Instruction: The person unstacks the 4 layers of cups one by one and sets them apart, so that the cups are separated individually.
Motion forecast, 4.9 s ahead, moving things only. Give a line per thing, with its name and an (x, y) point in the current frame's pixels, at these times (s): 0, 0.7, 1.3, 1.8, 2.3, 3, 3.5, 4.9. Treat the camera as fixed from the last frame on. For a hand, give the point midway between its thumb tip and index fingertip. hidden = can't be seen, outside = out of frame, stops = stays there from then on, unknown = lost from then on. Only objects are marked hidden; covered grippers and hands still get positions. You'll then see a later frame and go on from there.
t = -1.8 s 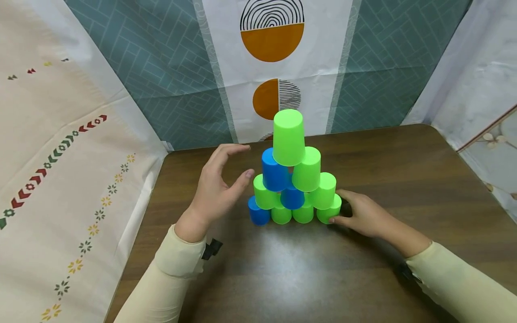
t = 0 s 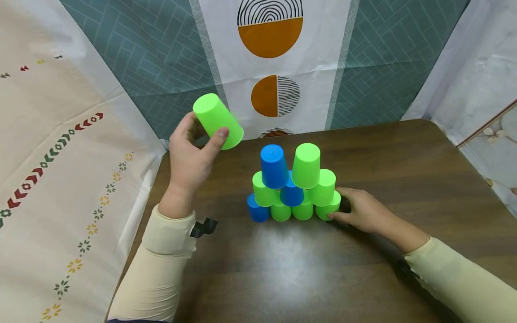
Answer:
green plastic cup: (218, 121) (190, 159) (188, 163) stops
blue plastic cup: (274, 167) (274, 167) (274, 167) (274, 167) (274, 167) (274, 167) (274, 167) (240, 155)
left hand: (219, 120) (188, 160) (184, 163) (184, 165) (179, 149) (234, 151) (257, 160) (235, 151)

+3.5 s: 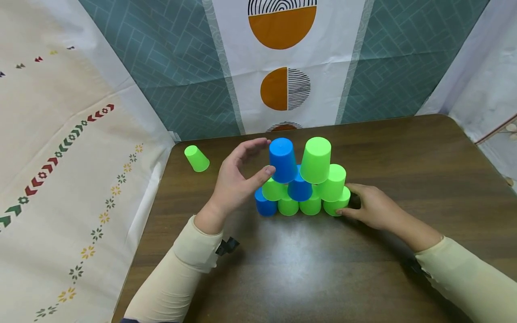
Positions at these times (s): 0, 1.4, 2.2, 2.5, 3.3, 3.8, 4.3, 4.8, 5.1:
blue plastic cup: (283, 161) (250, 148) (195, 162) (188, 171) (187, 178) stops
left hand: (266, 154) (244, 145) (190, 158) (183, 168) (181, 176) (183, 176) (178, 164) (192, 150) (215, 147)

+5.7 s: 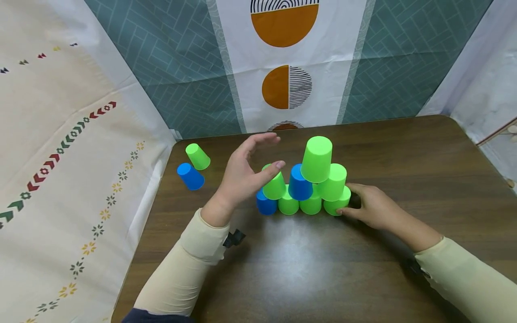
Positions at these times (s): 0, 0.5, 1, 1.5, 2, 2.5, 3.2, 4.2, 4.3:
green plastic cup: (317, 160) (317, 160) (317, 158) (272, 142) (218, 144) (187, 164) (180, 186) (179, 192) (179, 192)
left hand: (276, 150) (309, 149) (318, 152) (268, 137) (212, 138) (181, 159) (172, 180) (171, 188) (172, 189)

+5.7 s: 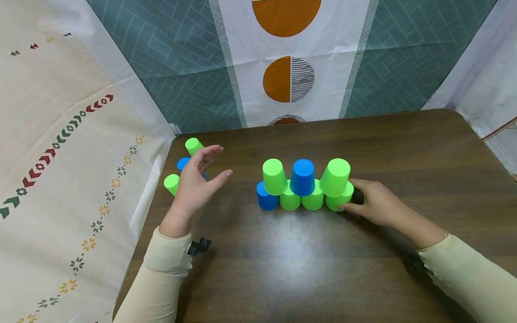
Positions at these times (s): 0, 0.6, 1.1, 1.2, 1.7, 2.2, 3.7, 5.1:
green plastic cup: (275, 177) (275, 177) (275, 177) (275, 177) (271, 173) (258, 163) (227, 153) (226, 153)
left hand: (222, 160) (261, 171) (272, 176) (273, 175) (268, 172) (254, 163) (222, 150) (220, 139)

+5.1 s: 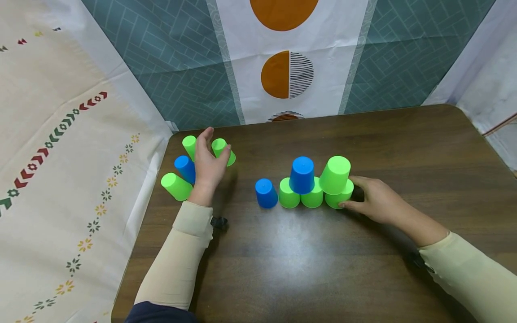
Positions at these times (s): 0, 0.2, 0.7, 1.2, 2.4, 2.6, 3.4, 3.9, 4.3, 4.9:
blue plastic cup: (302, 175) (302, 175) (302, 175) (302, 175) (302, 176) (301, 174) (294, 168) (288, 166) (280, 162) (264, 159)
left hand: (218, 136) (225, 136) (255, 146) (285, 163) (302, 173) (301, 172) (292, 166) (286, 163) (278, 160) (262, 157)

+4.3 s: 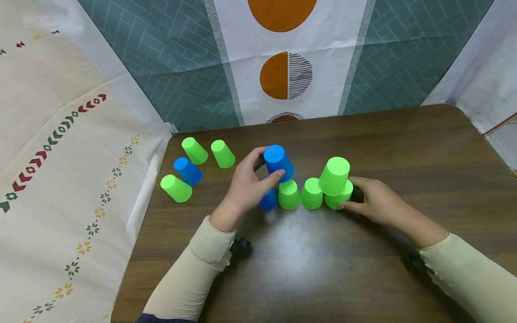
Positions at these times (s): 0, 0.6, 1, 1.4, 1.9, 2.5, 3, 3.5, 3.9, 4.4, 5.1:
blue plastic cup: (279, 163) (263, 160) (255, 158) (241, 159) (231, 164) (223, 169) (220, 172) (218, 173) (218, 173) (222, 173) (222, 173)
left hand: (277, 161) (261, 158) (251, 154) (239, 155) (228, 160) (220, 166) (216, 168) (213, 170) (213, 170) (211, 164) (239, 152)

